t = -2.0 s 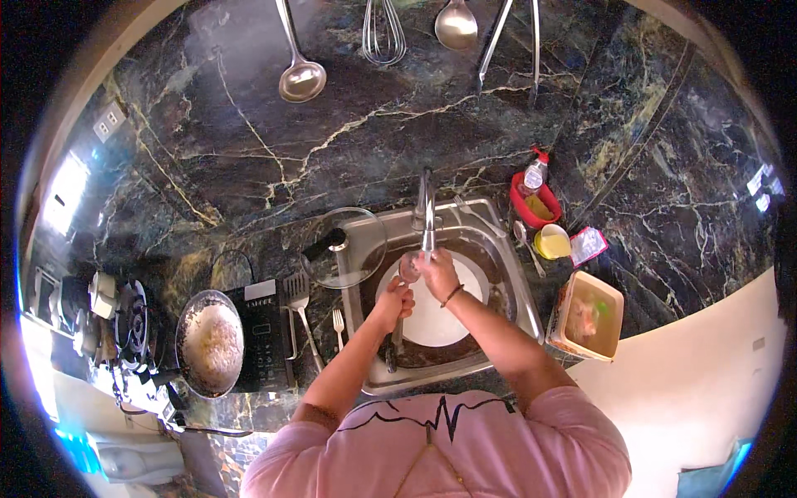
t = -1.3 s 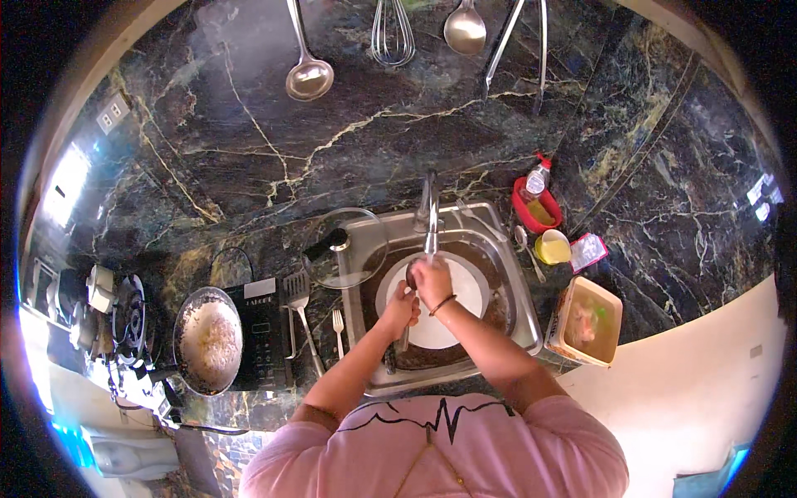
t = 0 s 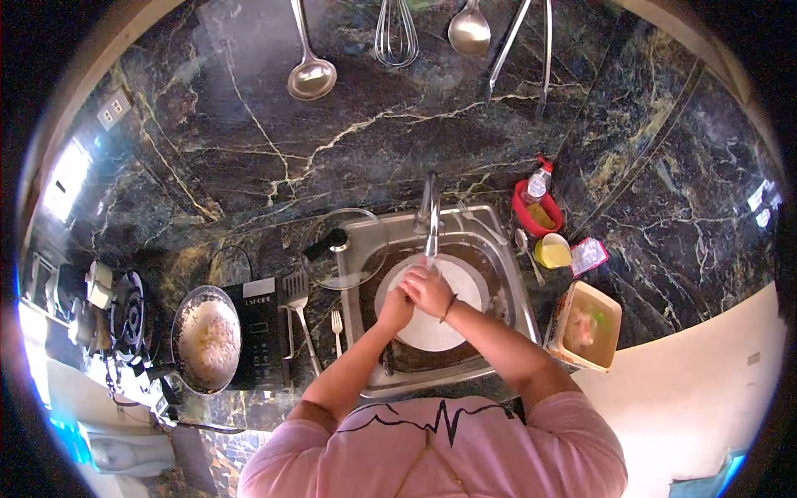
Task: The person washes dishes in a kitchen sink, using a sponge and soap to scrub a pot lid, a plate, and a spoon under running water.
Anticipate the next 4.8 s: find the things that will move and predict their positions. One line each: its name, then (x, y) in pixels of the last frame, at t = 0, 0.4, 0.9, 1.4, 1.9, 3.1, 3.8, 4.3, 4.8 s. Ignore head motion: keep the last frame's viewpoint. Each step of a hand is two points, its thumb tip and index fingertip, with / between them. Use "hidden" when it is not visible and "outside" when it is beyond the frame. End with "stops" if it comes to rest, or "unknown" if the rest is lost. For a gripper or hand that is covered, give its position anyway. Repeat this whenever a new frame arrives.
metal serving spoon: (421, 276) (427, 281) (426, 275) (419, 291) (412, 295) stops
left hand: (414, 292)/(413, 293) (422, 296)/(417, 299) (409, 266)/(429, 284) (417, 283)/(421, 295) (412, 279)/(418, 282) (417, 290)/(417, 292) (412, 281)/(418, 285) (408, 283)/(411, 288) (419, 287)/(418, 297)
right hand: (404, 282)/(405, 279) (436, 247)/(425, 263) (439, 286)/(442, 292) (421, 267)/(417, 272) (409, 261)/(406, 267) (405, 262)/(400, 262) (410, 273)/(408, 263) (413, 269)/(415, 261) (404, 271)/(403, 269)

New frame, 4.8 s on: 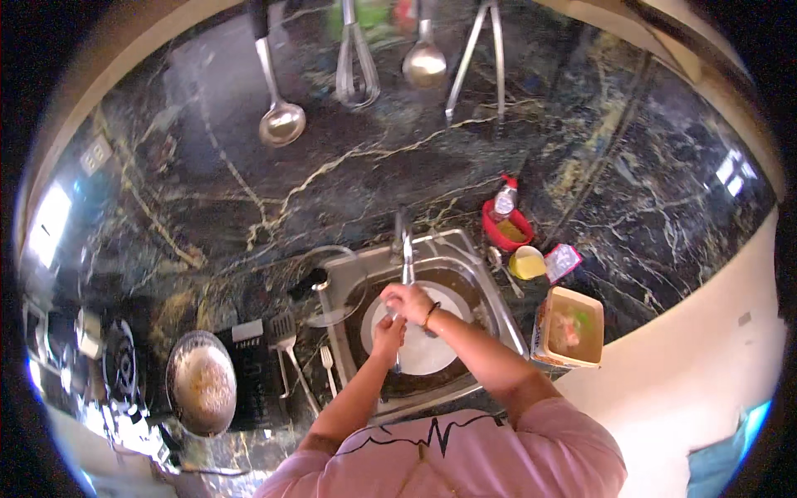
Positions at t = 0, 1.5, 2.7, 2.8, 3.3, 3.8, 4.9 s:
metal serving spoon: (394, 321) outside hidden hidden hidden hidden hidden
steel wool scrubber: (430, 331) hidden hidden hidden (380, 305) (414, 299) (460, 241)
left hand: (402, 315)/(402, 325) (430, 312)/(431, 299) (430, 325)/(430, 314) (405, 307)/(406, 295) (372, 294)/(369, 280) (427, 279)/(424, 280) (390, 347)/(372, 332)
right hand: (386, 301)/(385, 299) outside unknown

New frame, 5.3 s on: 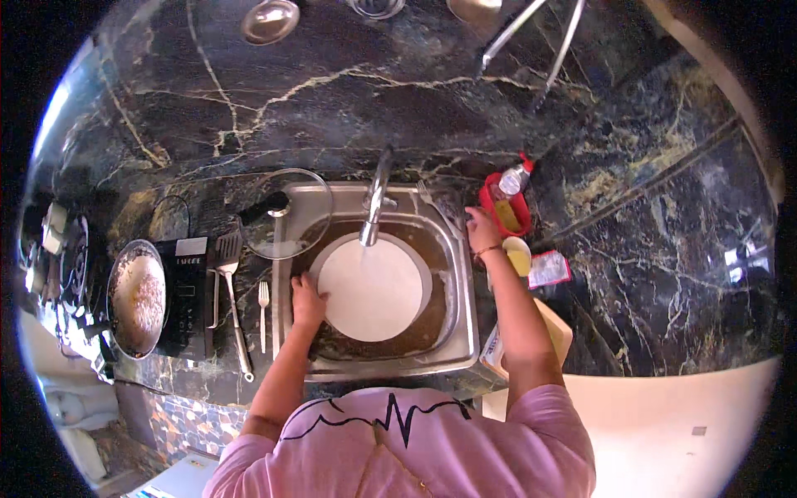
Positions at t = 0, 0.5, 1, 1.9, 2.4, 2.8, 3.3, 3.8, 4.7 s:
white plate: (371, 289) (371, 289) (371, 289) (383, 296) (379, 299) (365, 311) (369, 325) (360, 307) (377, 308)
yellow sponge: (519, 261) (519, 261) (519, 261) (519, 261) (524, 267) (364, 331) (336, 325) (363, 333) (368, 350)
small metal spoon: (483, 249) (483, 249) (481, 241) (434, 198) (389, 265) stops
metal fork: hidden hidden hidden (439, 197) (433, 222) stops
left hand: (326, 296)/(305, 273) (324, 302)/(307, 281) (352, 288)/(339, 264) (347, 280)/(343, 271) (341, 279)/(346, 282) (339, 325)/(352, 312) (342, 338)/(353, 321) (335, 326)/(347, 306) (339, 303)/(358, 291)
right hand: (469, 222)/(467, 209) (489, 261)/(491, 261) (479, 242)/(481, 241) (428, 214)/(427, 204) (508, 259)/(511, 252) (365, 327)/(353, 309) (342, 315)/(330, 298) (375, 326)/(363, 307) (379, 338)/(368, 320)

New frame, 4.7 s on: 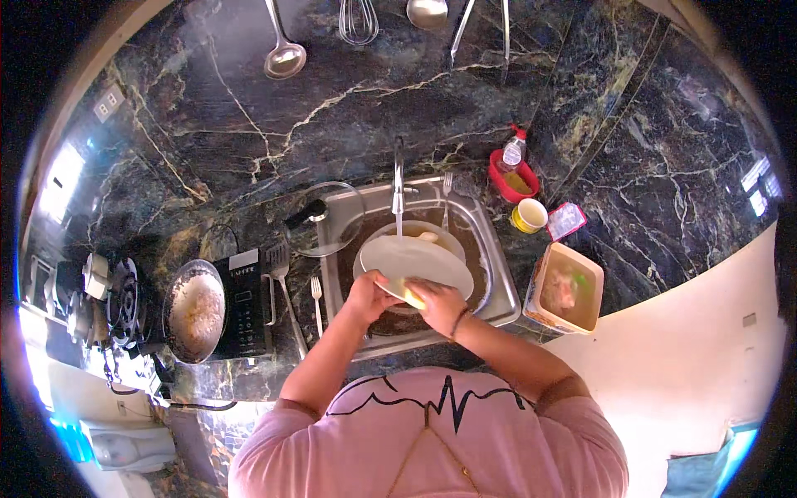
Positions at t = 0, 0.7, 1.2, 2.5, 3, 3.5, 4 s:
white plate: (416, 268) (413, 281) (424, 285) (438, 269) (437, 258) (438, 267) (437, 278)
yellow sponge: (413, 298) (417, 318) (433, 325) (430, 248) (420, 254) (448, 236) (488, 278)
left hand: (383, 278)/(399, 267) (396, 295)/(399, 281) (399, 303)/(406, 295) (426, 304)/(424, 269) (426, 296)/(417, 255) (427, 302)/(418, 256) (409, 302)/(409, 274)
right hand: (425, 303)/(411, 287) (426, 316)/(410, 303) (439, 325)/(430, 315) (430, 265)/(431, 237) (426, 255)/(424, 226) (447, 244)/(446, 223) (486, 279)/(485, 267)

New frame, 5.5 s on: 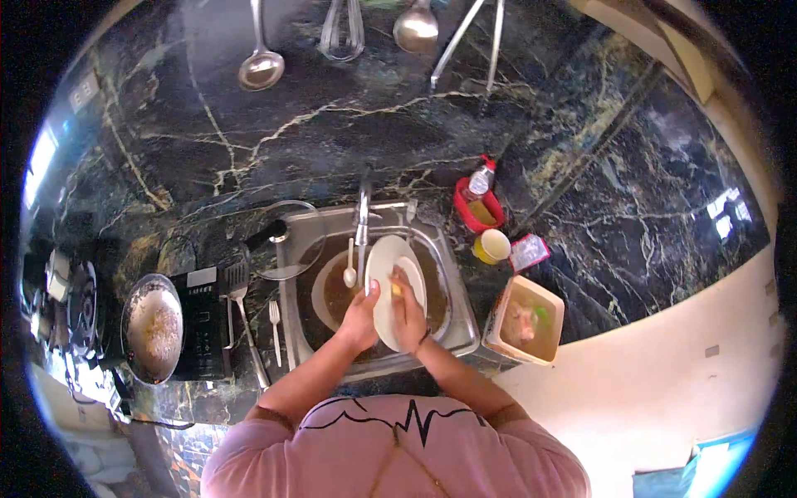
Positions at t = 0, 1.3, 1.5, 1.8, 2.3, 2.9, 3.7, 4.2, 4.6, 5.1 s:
white plate: (395, 293) (367, 284) (386, 282) (404, 276) (391, 283) (379, 295) (384, 300) (373, 287) (401, 281) (387, 286)
left hand: (373, 283)/(391, 283) (315, 282)/(337, 279) (336, 279)/(354, 278) (366, 247)/(365, 247) (375, 252)/(404, 261) (337, 282)/(358, 281) (339, 282)/(361, 282) (325, 274)/(347, 276) (380, 285)/(363, 260) (404, 312)/(409, 279)
right hand: (396, 299)/(394, 279) (407, 263)/(398, 266) (425, 268)/(421, 267) (428, 263)/(431, 267) (399, 300)/(402, 297) (371, 273)/(377, 249) (348, 258)/(349, 244) (409, 270)/(402, 274) (438, 286)/(428, 282) (438, 287)/(418, 284)

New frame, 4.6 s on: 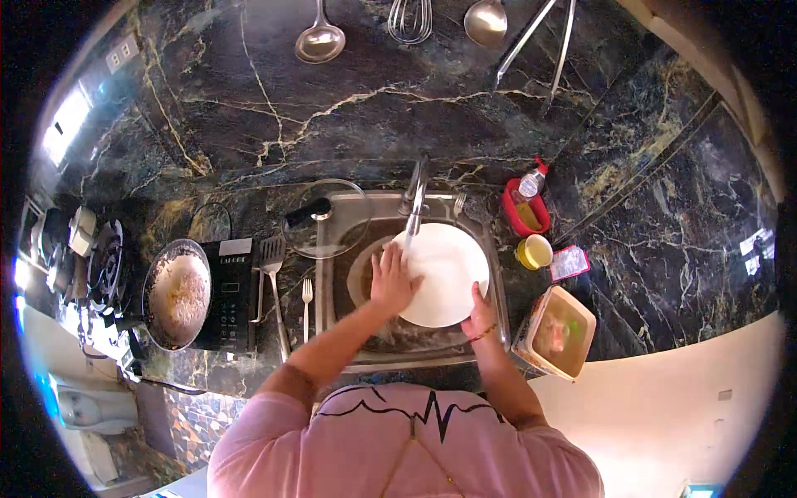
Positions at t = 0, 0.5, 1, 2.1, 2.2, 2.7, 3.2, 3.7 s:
white plate: (438, 275) (424, 278) (409, 276) (461, 279) (453, 275) (411, 277) (374, 268) (393, 284)
left hand: (417, 277)/(403, 249) (439, 307)/(448, 274) (365, 260)/(369, 258) (425, 248)/(441, 264) (426, 241)/(446, 258) (374, 259)/(386, 257) (324, 267)/(337, 264) (337, 278)/(351, 276)
right hand: (476, 284)/(465, 279) (475, 285)/(455, 279) (447, 271)/(446, 267) (486, 298)/(477, 279) (483, 305)/(471, 285) (386, 278)/(385, 252) (434, 218)/(431, 199) (434, 206)/(431, 204)

